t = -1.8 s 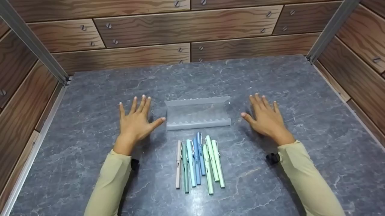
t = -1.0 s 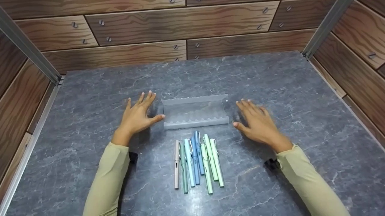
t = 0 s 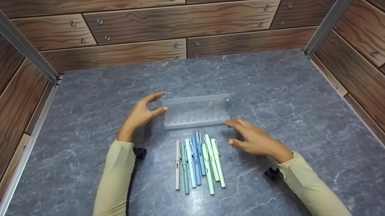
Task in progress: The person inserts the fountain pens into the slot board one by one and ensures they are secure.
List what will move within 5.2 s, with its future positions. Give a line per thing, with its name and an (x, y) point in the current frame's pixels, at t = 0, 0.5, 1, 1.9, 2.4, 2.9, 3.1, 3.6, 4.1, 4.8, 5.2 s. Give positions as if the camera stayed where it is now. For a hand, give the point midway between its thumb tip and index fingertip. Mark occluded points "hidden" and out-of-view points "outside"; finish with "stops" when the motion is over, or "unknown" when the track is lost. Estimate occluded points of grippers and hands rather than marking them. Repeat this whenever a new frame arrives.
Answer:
light green fountain pen: (218, 163) (218, 163) (218, 163) (218, 163) (218, 163) (218, 159) (218, 156) (220, 153) (221, 150) (221, 145) (222, 138)
right hand: (230, 134) (223, 144) (220, 150) (219, 150) (220, 149) (220, 146) (220, 143) (222, 140) (224, 137) (226, 132) (229, 126)

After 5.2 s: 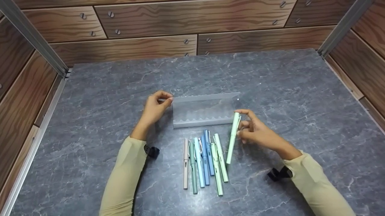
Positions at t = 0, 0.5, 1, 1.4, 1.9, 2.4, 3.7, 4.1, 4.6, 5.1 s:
light green fountain pen: (233, 138) (238, 125) (241, 115) (238, 109) (240, 100) (240, 96) (237, 100) stops
right hand: (240, 126) (246, 114) (249, 104) (247, 98) (248, 90) (249, 87) (242, 92) stops

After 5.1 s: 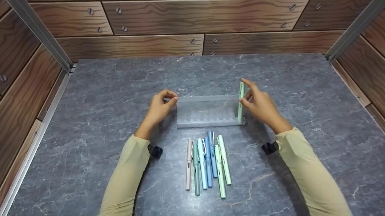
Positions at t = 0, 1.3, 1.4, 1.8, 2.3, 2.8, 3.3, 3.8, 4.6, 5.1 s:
right hand: (245, 93) (237, 108) (236, 110) (234, 121) (227, 138) (224, 146) (223, 146) (224, 147) (227, 146) (229, 145)

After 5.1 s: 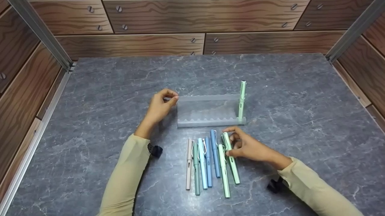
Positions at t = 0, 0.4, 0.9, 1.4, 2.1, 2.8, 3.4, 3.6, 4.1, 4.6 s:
light green fountain pen: (231, 158) (232, 155) (234, 152) (237, 146) (240, 132) (240, 117) (241, 108) (242, 105) (239, 100) (238, 103)
right hand: (229, 145) (231, 141) (234, 138) (239, 133) (244, 123) (246, 108) (248, 101) (248, 98) (246, 95) (244, 97)

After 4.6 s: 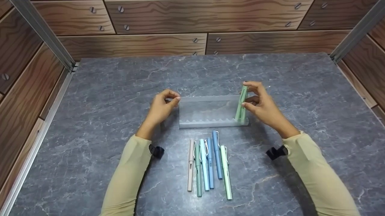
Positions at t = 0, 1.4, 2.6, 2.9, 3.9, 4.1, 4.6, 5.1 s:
right hand: (247, 98) (244, 99) (242, 95) (242, 95) (243, 103) (242, 106) (237, 119) (233, 133)

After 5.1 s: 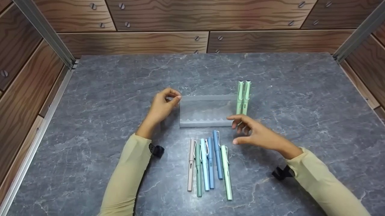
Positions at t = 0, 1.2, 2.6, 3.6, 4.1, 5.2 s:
light green fountain pen: (227, 172) (227, 172) (226, 172) (231, 160) (234, 158) (235, 156)
right hand: (234, 133) (230, 155) (229, 158) (235, 147) (237, 144) (240, 142)

